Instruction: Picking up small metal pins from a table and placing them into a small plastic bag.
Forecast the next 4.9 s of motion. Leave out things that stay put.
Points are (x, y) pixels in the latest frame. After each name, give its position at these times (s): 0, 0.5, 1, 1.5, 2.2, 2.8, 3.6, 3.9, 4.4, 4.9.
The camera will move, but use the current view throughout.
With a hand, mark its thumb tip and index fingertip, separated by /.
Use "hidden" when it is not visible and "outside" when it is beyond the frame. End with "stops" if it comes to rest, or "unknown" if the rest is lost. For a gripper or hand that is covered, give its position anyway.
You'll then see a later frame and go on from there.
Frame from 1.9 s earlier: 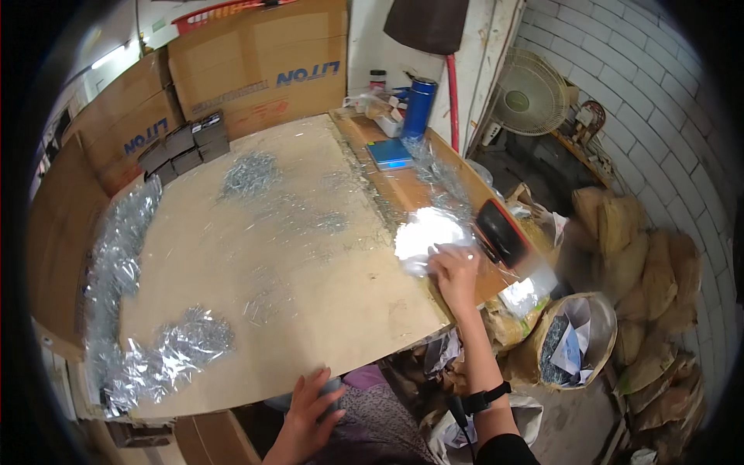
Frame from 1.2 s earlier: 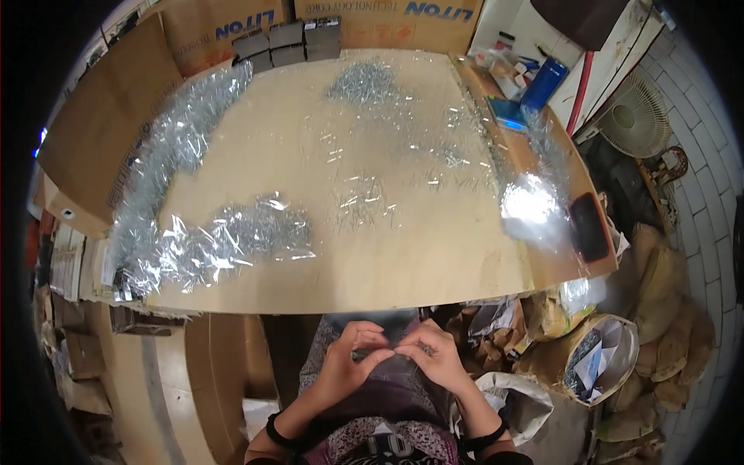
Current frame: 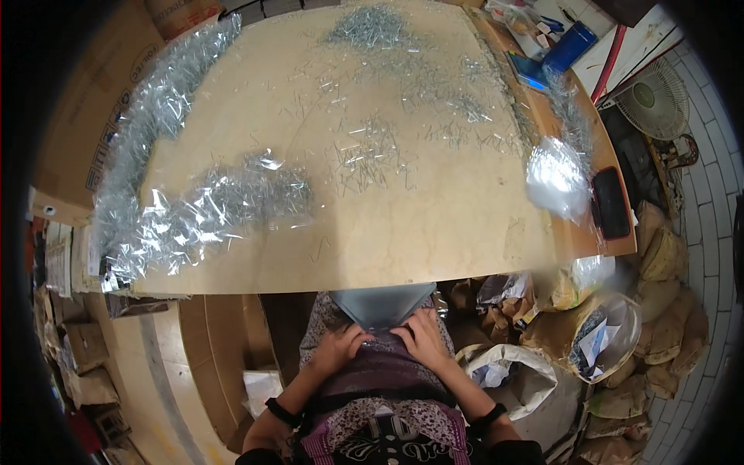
small clear plastic bag: (382, 346) (387, 349) (391, 352) (392, 353) (394, 357) (394, 359) (394, 357) (391, 357) (394, 355) (388, 360)
left hand: (368, 338)/(363, 333) (376, 348)/(379, 342) (380, 349)/(377, 343) (378, 353)/(379, 350) (379, 352)/(379, 349) (382, 357)/(379, 350) (382, 355)/(380, 349) (378, 349)/(375, 343) (383, 351)/(379, 345) (381, 359)/(379, 354)
right hand: (396, 330)/(402, 324) (354, 226)/(369, 173) (361, 293)/(356, 247) (438, 256)/(416, 226) (444, 273)/(420, 251) (419, 334)/(420, 317) (410, 344)/(406, 337) (398, 321)/(397, 303) (387, 317)/(374, 301) (400, 359)/(393, 352)

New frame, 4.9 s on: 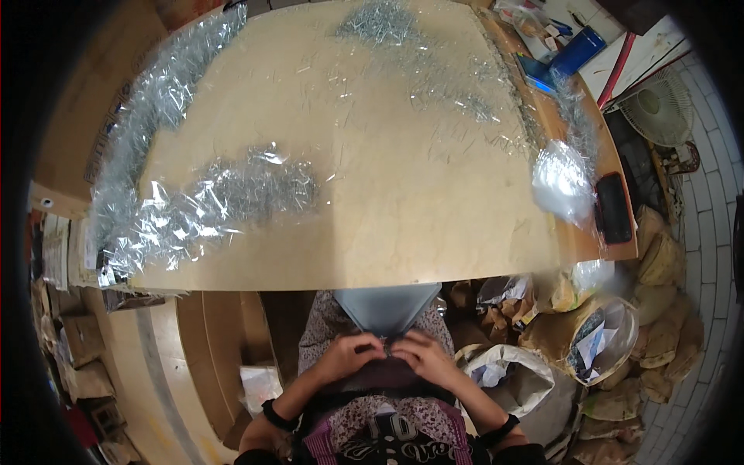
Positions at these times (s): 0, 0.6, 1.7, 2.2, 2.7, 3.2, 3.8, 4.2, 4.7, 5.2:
small clear plastic bag: (388, 358) (313, 194) (300, 189) stops
small clear plastic bag: hidden hidden (411, 316) (396, 322) (385, 341) (396, 361) (379, 349) (389, 342) stops
left hand: (381, 357)/(380, 352) (320, 196)/(302, 166) (409, 308)/(408, 290) (379, 320)/(368, 320) (358, 325)/(341, 303) (382, 354)/(380, 356) (365, 340)/(363, 336) (378, 334)/(373, 331) stops
right hand: (401, 357)/(394, 351) (425, 125)/(441, 93) (427, 294)/(423, 278) (414, 302)/(415, 293) (414, 322)/(413, 320) (406, 343)/(413, 351) (424, 294)/(432, 289) (456, 199)/(439, 174) (422, 196)/(425, 183) (423, 189)/(430, 171)

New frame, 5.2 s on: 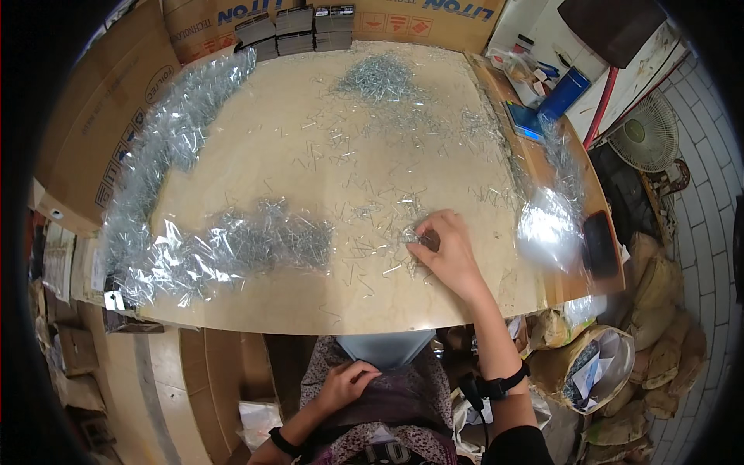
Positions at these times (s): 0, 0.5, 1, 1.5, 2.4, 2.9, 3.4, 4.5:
small clear plastic bag: (389, 380) (390, 381) (390, 380) (390, 380) (394, 382) (393, 391) (392, 393) (382, 401)
left hand: (376, 374)/(373, 371) (375, 374)/(373, 372) (374, 374)/(373, 371) (376, 374)/(373, 371) (380, 376)/(375, 372) (381, 390)/(378, 385) (382, 392)/(381, 386) (376, 399)/(375, 391)
right hand: (418, 243)/(424, 227) (433, 229)/(425, 214) (413, 253)/(395, 237) (351, 311)/(366, 248) (472, 229)/(466, 196) (428, 313)/(407, 287) (418, 372)/(417, 357) (394, 398)/(382, 385)

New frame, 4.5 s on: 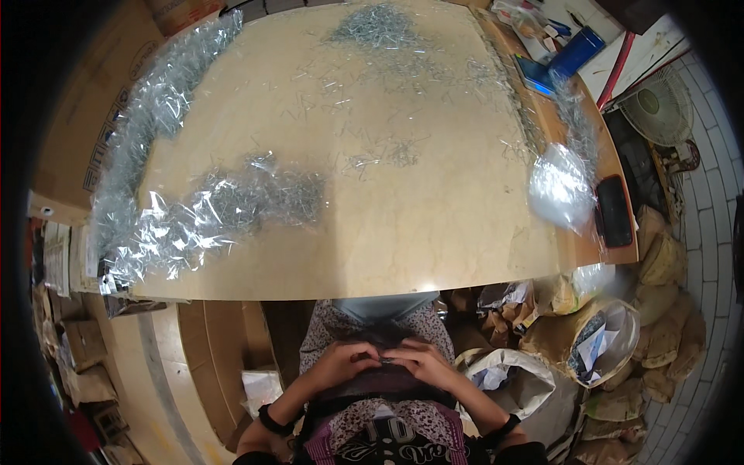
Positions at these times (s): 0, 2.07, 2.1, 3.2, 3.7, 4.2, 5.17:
small clear plastic bag: (384, 367) (307, 191) stops
left hand: (377, 365)/(376, 357) (375, 365)/(370, 362) (372, 367)/(366, 362) (370, 357)/(373, 355) (378, 344)/(377, 340) (380, 346)/(376, 341) (382, 353)/(377, 345)
right hand: (396, 364)/(384, 351) (400, 351)/(403, 353) (398, 351)/(403, 352) (404, 336)/(411, 334) (449, 210)/(438, 175) (383, 293)/(385, 234) (375, 336)/(375, 300)

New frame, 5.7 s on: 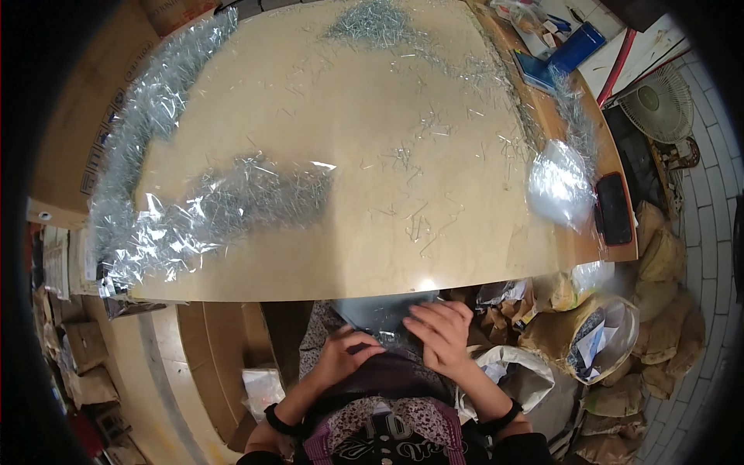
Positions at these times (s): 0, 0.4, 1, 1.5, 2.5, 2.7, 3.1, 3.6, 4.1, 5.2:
small clear plastic bag: (393, 360) (390, 359) (393, 357) (389, 355) (328, 195) (305, 191) (318, 196) stops
small clear plastic bag: hidden hidden hidden hidden hidden hidden hidden (402, 328) (388, 359) (372, 350)
left hand: (379, 351)/(375, 345) (381, 352)/(379, 346) (379, 348)/(376, 343) (382, 352)/(378, 346) (324, 197)/(313, 179) (312, 215)/(308, 195) (314, 233)/(303, 201) (382, 317)/(385, 306) (375, 336)/(378, 329) (358, 337)/(360, 334)
right hand: (426, 330)/(408, 319) (397, 358)/(395, 340) (411, 304)/(420, 263) (397, 355)/(394, 342) (437, 126)/(456, 100) (443, 186)/(447, 147) (541, 207)/(540, 200) (411, 327)/(412, 310) (401, 340)/(398, 337) (436, 276)/(448, 255)

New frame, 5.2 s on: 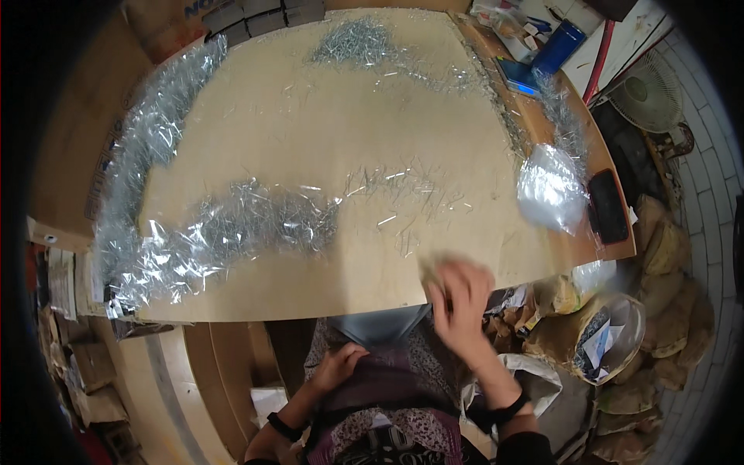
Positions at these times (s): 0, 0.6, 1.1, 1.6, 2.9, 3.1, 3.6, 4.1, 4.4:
small clear plastic bag: (375, 364) (368, 359) (370, 361) (379, 375) (386, 375) (394, 375) (391, 365) stops
left hand: (361, 352)/(363, 349) (354, 350)/(357, 344) (352, 357)/(357, 351) (365, 370)/(366, 363) (381, 371)/(380, 364) (382, 374)/(382, 368) (380, 364)/(381, 359) (381, 368)/(381, 363) (382, 372)/(382, 368)
right hand: (431, 289)/(441, 268) (407, 126)/(417, 100) (392, 219)/(371, 199) (390, 371)/(383, 359) (377, 362)/(369, 306) (373, 351)/(378, 291) (366, 348)/(374, 281) (406, 348)/(398, 316) (428, 345)/(423, 332)

